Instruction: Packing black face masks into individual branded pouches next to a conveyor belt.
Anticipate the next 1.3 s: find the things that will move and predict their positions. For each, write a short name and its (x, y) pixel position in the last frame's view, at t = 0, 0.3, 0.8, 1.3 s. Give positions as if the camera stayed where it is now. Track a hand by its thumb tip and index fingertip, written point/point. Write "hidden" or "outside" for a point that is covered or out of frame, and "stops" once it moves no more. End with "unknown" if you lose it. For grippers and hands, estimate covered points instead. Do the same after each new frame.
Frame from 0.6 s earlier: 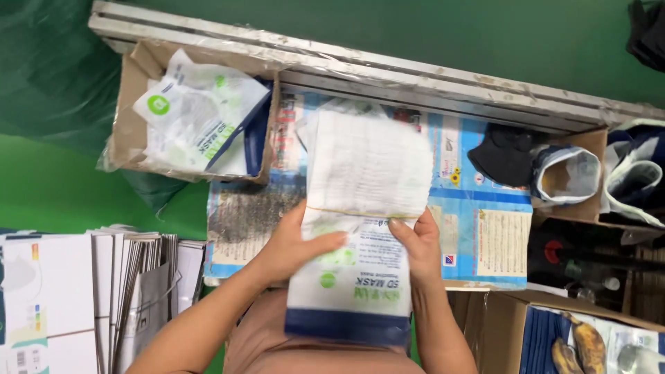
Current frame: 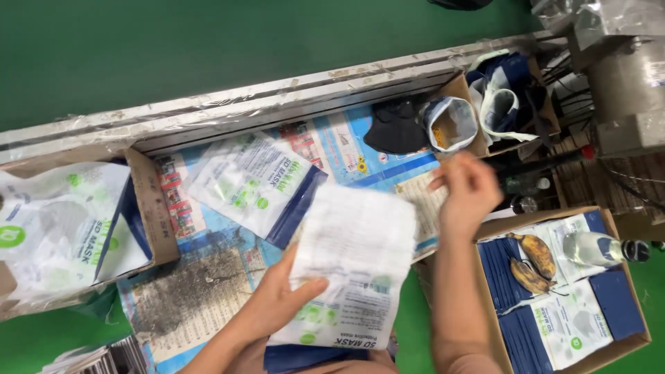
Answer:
stack of white and blue mask pouches: (343, 278) (288, 238) (262, 185) (269, 182)
left hand: (323, 278)/(317, 238) (258, 227)/(256, 215) (230, 193)/(228, 182) (243, 219)/(239, 219)
right hand: (454, 158)/(452, 156) (472, 136)/(478, 118) (351, 139)/(355, 109) outside

